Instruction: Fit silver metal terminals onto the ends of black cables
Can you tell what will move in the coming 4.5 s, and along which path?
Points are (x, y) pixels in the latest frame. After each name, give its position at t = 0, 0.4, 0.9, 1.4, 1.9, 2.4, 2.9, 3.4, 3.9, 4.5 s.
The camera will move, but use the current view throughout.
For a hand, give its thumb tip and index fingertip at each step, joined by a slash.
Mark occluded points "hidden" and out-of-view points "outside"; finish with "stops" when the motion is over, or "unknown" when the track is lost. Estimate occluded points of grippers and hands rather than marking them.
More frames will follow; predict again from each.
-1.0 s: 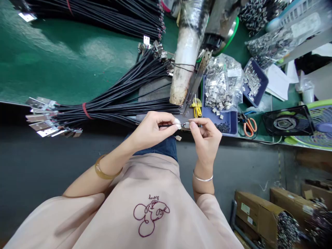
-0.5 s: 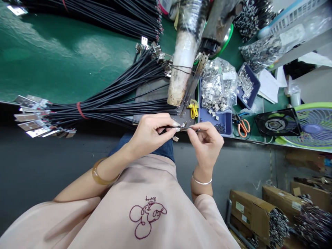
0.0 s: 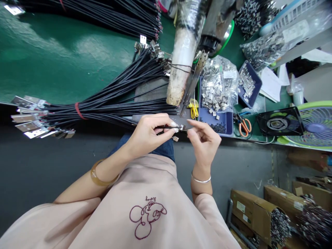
silver metal terminal: (183, 128) (183, 126) (181, 121) (179, 121) (179, 121) (178, 122) (179, 121) (179, 122) (181, 132) (175, 140)
left hand: (175, 129)/(178, 132) (174, 127)/(176, 130) (176, 124)/(175, 126) (175, 123)/(175, 125) (175, 125)/(173, 125) (176, 125)/(175, 127) (176, 122)/(176, 124) (175, 125)/(176, 126) (173, 132)/(172, 137) (161, 110)/(161, 115)
right hand: (191, 127)/(189, 123) (190, 125)/(194, 127) (185, 124)/(187, 128) (183, 121)/(185, 124) (183, 123)/(184, 126) (183, 122)/(183, 126) (183, 121)/(184, 125) (183, 125)/(182, 128) (211, 124)/(209, 123) (210, 113)/(211, 115)

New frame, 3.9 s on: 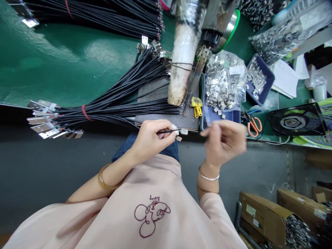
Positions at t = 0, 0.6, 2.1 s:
silver metal terminal: (184, 131) (178, 140) hidden
left hand: (175, 132)/(175, 137) (163, 109)/(164, 115) (181, 130)/(173, 136)
right hand: (214, 124)/(212, 123) (215, 112)/(216, 114) (182, 129)/(178, 129)

